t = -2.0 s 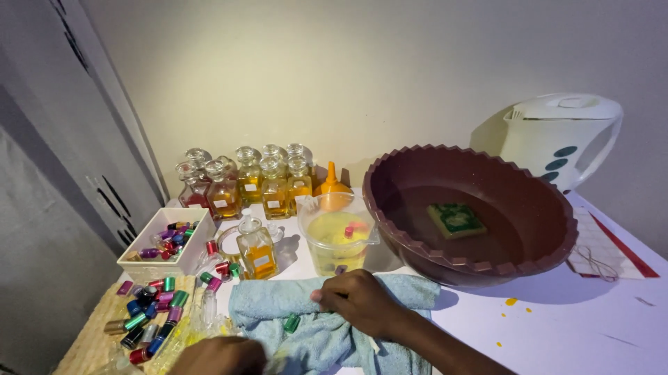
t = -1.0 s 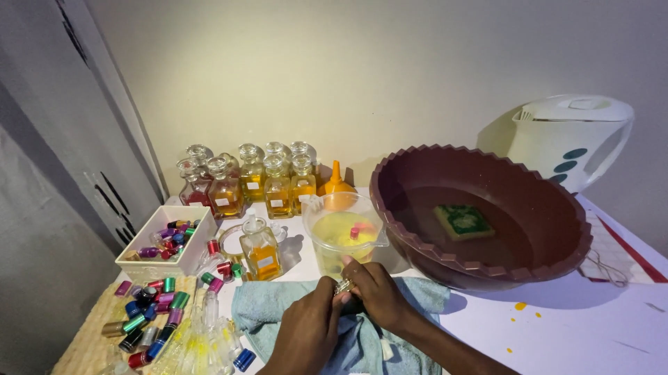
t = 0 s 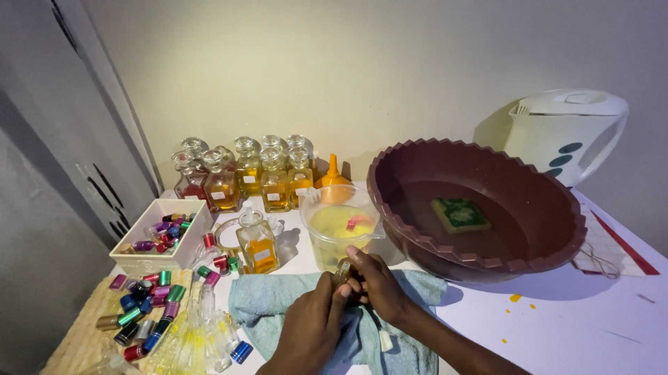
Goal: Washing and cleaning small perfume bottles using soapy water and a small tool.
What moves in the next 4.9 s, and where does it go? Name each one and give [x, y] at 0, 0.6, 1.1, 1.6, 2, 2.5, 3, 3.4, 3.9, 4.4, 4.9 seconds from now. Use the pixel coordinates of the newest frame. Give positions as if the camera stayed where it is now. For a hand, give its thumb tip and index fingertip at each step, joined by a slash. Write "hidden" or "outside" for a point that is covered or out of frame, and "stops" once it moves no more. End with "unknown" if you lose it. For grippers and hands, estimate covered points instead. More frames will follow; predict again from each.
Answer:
small clear glass perfume vial: [340, 274] [338, 280] [341, 281] [342, 281] [342, 277] [341, 277] [325, 271] [295, 262] [321, 274] [302, 270] [304, 273]
left hand: [346, 288]/[339, 292] [345, 288]/[337, 303] [349, 290]/[337, 302] [349, 288]/[339, 300] [348, 286]/[337, 298] [346, 286]/[333, 294] [329, 280]/[318, 289] [301, 269]/[298, 255] [334, 280]/[319, 280] [317, 271]/[306, 267] [315, 284]/[306, 286]
right hand: [349, 247]/[359, 286] [342, 258]/[357, 285] [350, 257]/[339, 277] [355, 256]/[341, 269] [357, 255]/[340, 262] [357, 254]/[345, 269] [345, 247]/[348, 271] [326, 323]/[322, 323] [294, 314]/[298, 317] [304, 277]/[305, 280] [307, 270]/[278, 243]

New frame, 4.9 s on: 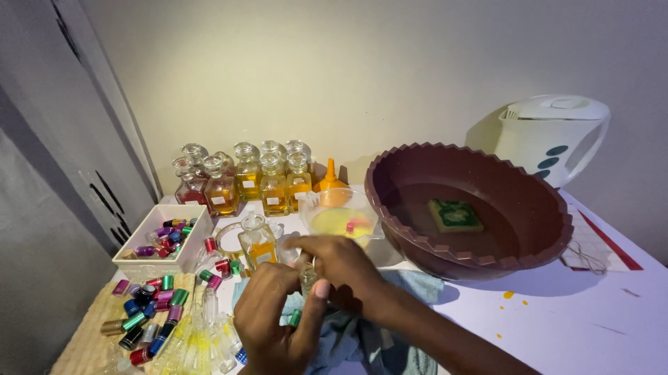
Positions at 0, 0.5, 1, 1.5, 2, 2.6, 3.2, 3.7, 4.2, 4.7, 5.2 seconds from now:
small clear glass perfume vial: [308, 276] [288, 266] [303, 252] hidden hidden [331, 219] [341, 160] [340, 152] [336, 171] [330, 156] [356, 129]
left hand: [321, 286]/[312, 288] [300, 271]/[295, 263] [298, 259]/[292, 224] [340, 298]/[335, 292] [334, 296]/[329, 290] [335, 300]/[327, 290] [333, 302]/[325, 291] stops
right hand: [310, 273]/[281, 247] [274, 279]/[272, 278] [309, 270]/[304, 248] [355, 212]/[320, 208] [340, 233]/[344, 230] [338, 229]/[341, 221] [340, 176]/[336, 163] [338, 163]/[333, 129] [337, 199]/[321, 150] [317, 183]/[326, 132] [342, 153]/[364, 101]

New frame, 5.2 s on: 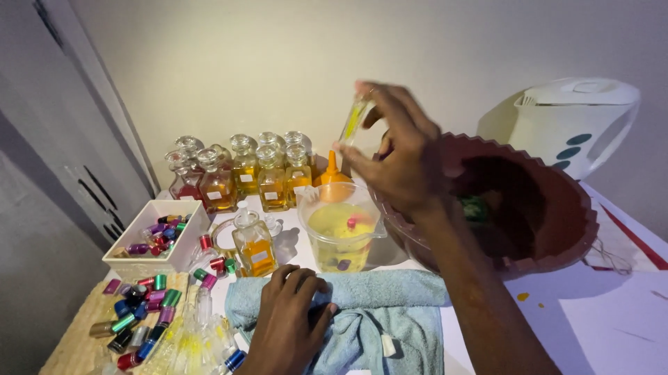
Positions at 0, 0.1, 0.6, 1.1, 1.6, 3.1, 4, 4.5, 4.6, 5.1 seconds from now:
small clear glass perfume vial: [353, 119] [380, 94] [358, 110] [360, 119] [388, 107] [337, 183] [336, 199] [339, 206] [339, 204] hidden
right hand: [338, 145]/[361, 86] [356, 115]/[394, 59] [339, 135]/[364, 77] [351, 158]/[357, 88] [371, 134]/[397, 79] [342, 204]/[308, 159] [366, 193]/[331, 204] [359, 205]/[336, 201] [355, 211]/[339, 204] [338, 224]/[347, 215]

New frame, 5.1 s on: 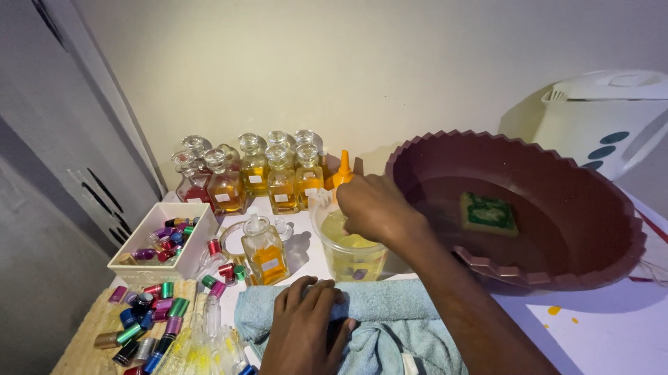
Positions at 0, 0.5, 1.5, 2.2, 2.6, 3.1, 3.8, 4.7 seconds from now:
small clear glass perfume vial: hidden hidden [354, 159] [374, 150] [374, 151] [365, 144] [357, 163] [396, 92]
left hand: [353, 323]/[343, 300] [352, 324]/[343, 299] [355, 323]/[341, 304] [355, 323]/[342, 303] [354, 323]/[343, 301] [355, 326]/[342, 303] [350, 201]/[341, 183] [342, 158]/[349, 169]
right hand: [354, 229]/[364, 220] [364, 215]/[353, 218] [348, 176]/[352, 167] [374, 161]/[360, 150] [374, 161]/[362, 149] [357, 152]/[360, 119] [351, 151]/[350, 131] [376, 121]/[417, 122]

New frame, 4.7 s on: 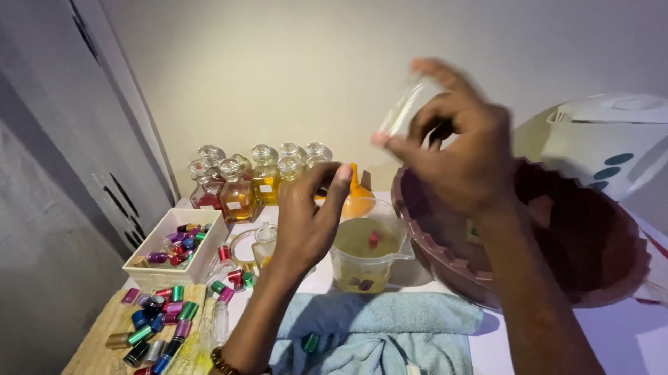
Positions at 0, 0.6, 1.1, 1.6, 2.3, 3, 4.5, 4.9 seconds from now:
small clear glass perfume vial: [401, 108] [384, 118] [388, 110] [397, 102] [359, 143] [365, 197] [405, 163] [381, 177]
left hand: [348, 169]/[355, 180] [340, 220]/[303, 181] [349, 241]/[307, 206] [393, 299]/[346, 299] [360, 279]/[326, 237] [353, 301]/[327, 257] [351, 303]/[336, 258] [350, 306]/[335, 263]
right hand: [381, 135]/[420, 137] [375, 154]/[381, 82] [365, 138]/[396, 81] [371, 131]/[405, 75] [352, 177]/[358, 113] [369, 224]/[358, 180] [399, 189]/[443, 199] [393, 175]/[416, 193]

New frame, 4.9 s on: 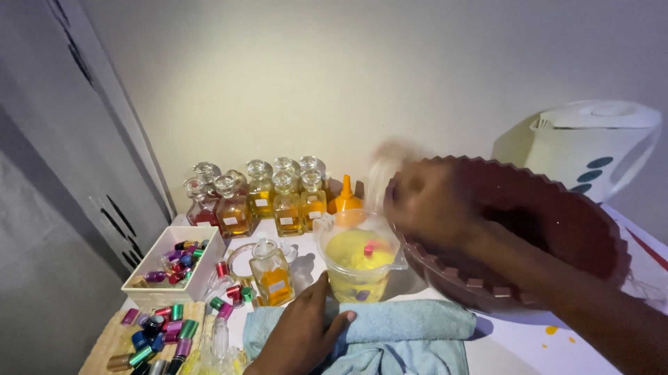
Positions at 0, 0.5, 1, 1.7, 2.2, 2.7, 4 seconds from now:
small clear glass perfume vial: [378, 187] [391, 163] [362, 233] [369, 215] [375, 225] [415, 137] hidden
right hand: [389, 186]/[412, 202] [386, 181]/[407, 168] [369, 239]/[353, 220] [373, 240]/[373, 193] [386, 233]/[367, 217] [422, 163]/[441, 167] [368, 251]/[378, 250]

